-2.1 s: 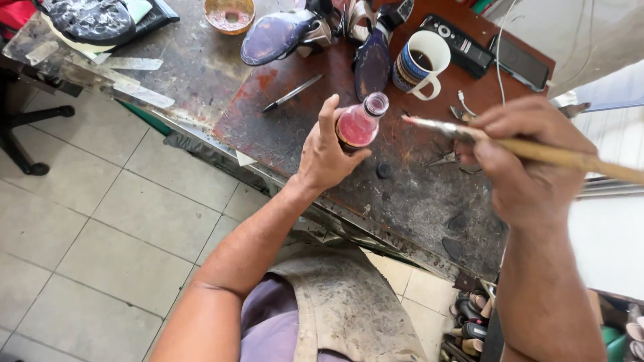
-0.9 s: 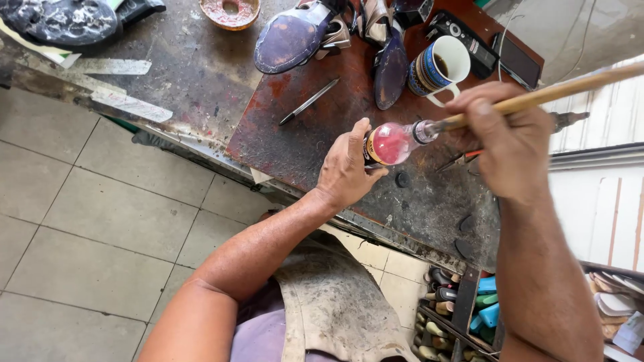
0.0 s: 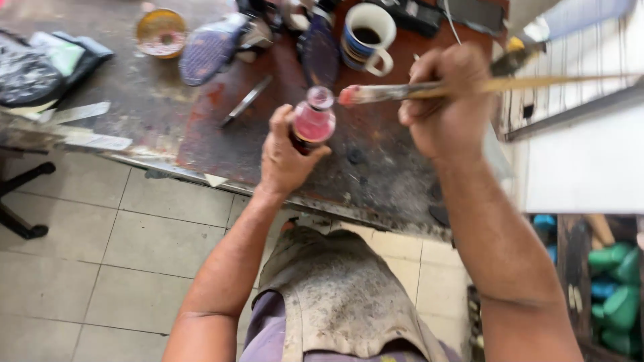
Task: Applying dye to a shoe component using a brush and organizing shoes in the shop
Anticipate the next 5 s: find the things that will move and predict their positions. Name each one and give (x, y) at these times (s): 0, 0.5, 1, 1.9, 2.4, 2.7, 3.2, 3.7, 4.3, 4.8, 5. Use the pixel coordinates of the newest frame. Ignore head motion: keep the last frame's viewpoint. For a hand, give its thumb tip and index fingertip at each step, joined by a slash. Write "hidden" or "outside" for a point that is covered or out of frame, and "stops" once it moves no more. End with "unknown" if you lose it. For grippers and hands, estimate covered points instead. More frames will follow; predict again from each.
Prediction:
long wooden paintbrush: (488, 85) (563, 208) (553, 198) (556, 186) (553, 184) (558, 190) (555, 187) (546, 198) (560, 183) (561, 177) (557, 190)
left hand: (327, 152)/(288, 110) (328, 185)/(315, 170) (412, 195)/(421, 179) (427, 206)/(440, 183) (427, 208)/(441, 183) (426, 208)/(440, 183) (426, 208)/(440, 183) (423, 202)/(433, 180) (423, 209)/(440, 181) stops
right hand: (466, 58)/(456, 81) (497, 195)/(507, 190) (472, 186)/(482, 187) (482, 182)/(495, 182) (474, 174)/(488, 175) (478, 180)/(494, 181) (474, 179)/(490, 179) (462, 188)/(476, 186) (480, 179)/(494, 177) (482, 167)/(496, 169) (473, 176)/(488, 177)

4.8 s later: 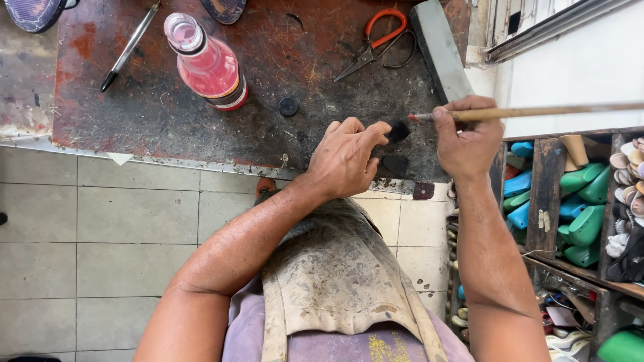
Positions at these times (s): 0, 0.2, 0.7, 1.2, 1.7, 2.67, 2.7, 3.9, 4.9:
glass bottle of pink liquid: (210, 69) (210, 69) (210, 69) (210, 69) (210, 69) (210, 69) (210, 69) (209, 67) (185, 70)
long wooden paintbrush: (528, 112) (522, 129) (505, 145) (526, 125) (517, 119) (504, 121) (503, 120) outside (428, 18)
left hand: (372, 163)/(388, 130) (373, 163)/(387, 132) (371, 158)/(383, 130) (370, 163)/(387, 133) (372, 163)/(389, 135) (349, 146)/(355, 132) (344, 150)/(349, 136) (251, 110)/(181, 50) (246, 106)/(185, 62)
right hand: (439, 106)/(454, 108) (428, 118)/(444, 118) (409, 139)/(425, 136) (435, 110)/(453, 108) (428, 115)/(442, 115) (465, 110)/(478, 109) (467, 112)/(475, 108) (163, 15)/outside (414, 37)/(387, 16)

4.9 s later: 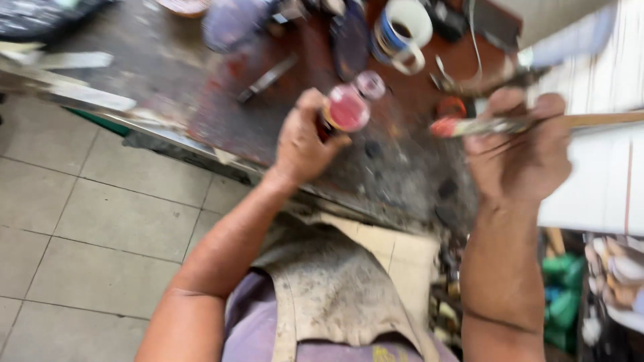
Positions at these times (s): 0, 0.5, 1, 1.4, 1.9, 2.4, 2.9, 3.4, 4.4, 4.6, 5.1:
glass bottle of pink liquid: (347, 108) (402, 142) (402, 142) hidden hidden hidden hidden hidden hidden hidden hidden
long wooden paintbrush: (563, 122) (569, 246) (548, 222) (539, 191) (520, 169) (525, 164) (541, 176) (525, 176) (552, 196) (550, 191) (543, 203)
left hand: (350, 142)/(325, 100) (341, 191)/(325, 171) (386, 234)/(387, 222) (447, 258)/(450, 247) (473, 259)/(476, 248) (466, 258)/(469, 245) (465, 260)/(467, 246) (465, 260)/(467, 245) (449, 251)/(454, 239) (445, 253)/(449, 240) (441, 255)/(445, 241)
right hand: (546, 129)/(536, 114) (495, 236)/(502, 231) (471, 221)/(480, 221) (474, 217)/(478, 211) (469, 210)/(479, 198) (463, 203)/(474, 192) (476, 207)/(488, 198) (467, 208)/(480, 198) (482, 218)/(492, 218) (484, 211)/(493, 212) (471, 220)/(479, 223)

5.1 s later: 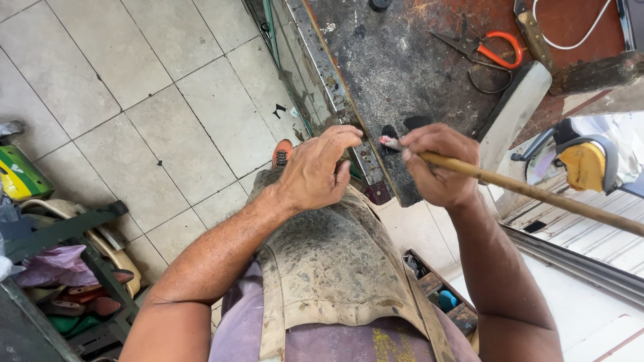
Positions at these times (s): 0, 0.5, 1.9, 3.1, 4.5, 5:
long wooden paintbrush: (498, 180) (509, 188) (515, 135) (508, 156) (518, 141) (509, 158)
left hand: (344, 162)/(358, 141) (359, 155)/(393, 135) (360, 181)/(377, 172) (356, 184)/(374, 177) stops
right hand: (405, 147)/(411, 154) (415, 162)/(421, 169) (425, 134)/(443, 130) (410, 136)/(422, 137) (426, 143)/(433, 141) (406, 136)/(419, 138)

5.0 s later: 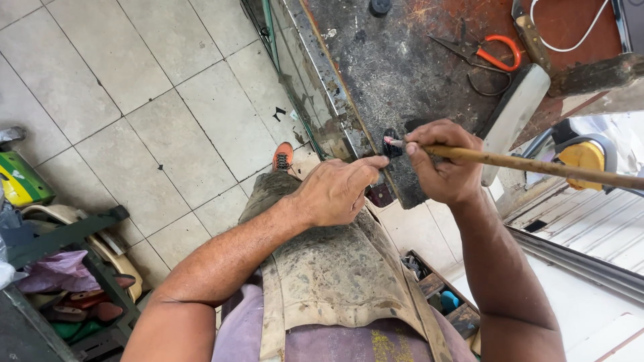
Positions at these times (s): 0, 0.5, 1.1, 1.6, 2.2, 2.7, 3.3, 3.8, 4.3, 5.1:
long wooden paintbrush: (508, 162) (519, 172) (532, 154) (535, 114) (532, 98) (554, 119) (556, 139) (537, 136) (554, 120) (436, 40)
left hand: (360, 190)/(372, 182) (361, 186)/(372, 180) (360, 181)/(370, 174) (346, 179)/(353, 170) (343, 181)/(349, 170) (344, 183)/(350, 170) (339, 185)/(347, 170) (339, 185)/(348, 170) (333, 182)/(340, 166) (279, 134)/(283, 114)
right hand: (406, 141)/(420, 143) (411, 157)/(421, 163) (438, 131)/(453, 133) (443, 122)/(454, 125) (449, 104)/(467, 105) (467, 107)/(483, 110) (459, 112)/(474, 118) (430, 127)/(446, 130) (462, 130)/(475, 131) (439, 77)/(448, 51)

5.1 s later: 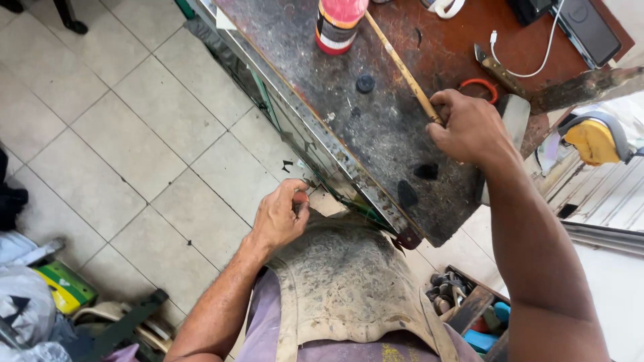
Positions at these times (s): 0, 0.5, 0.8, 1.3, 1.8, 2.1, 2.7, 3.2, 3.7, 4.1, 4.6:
glass bottle of pink liquid: (342, 12) (342, 12) (342, 12) (350, 15) (264, 78) (157, 157) (27, 177) outside outside outside outside
long wooden paintbrush: (419, 93) (420, 76) stops
small black bottle cap: (365, 84) (370, 86) outside outside (250, 23) (120, 138) outside outside outside outside outside
left hand: (305, 205)/(305, 189) (284, 180)/(283, 165) (303, 131)/(300, 102) (352, 51)/outside (241, 108)/(287, 72) (127, 172)/(188, 159) outside/(60, 171) outside outside outside outside/(21, 101)
right hand: (432, 128)/(433, 105) (362, 88)/(363, 79) (385, 10)/outside outside (250, 44)/(254, 32) (125, 162)/(126, 142) outside outside outside outside outside

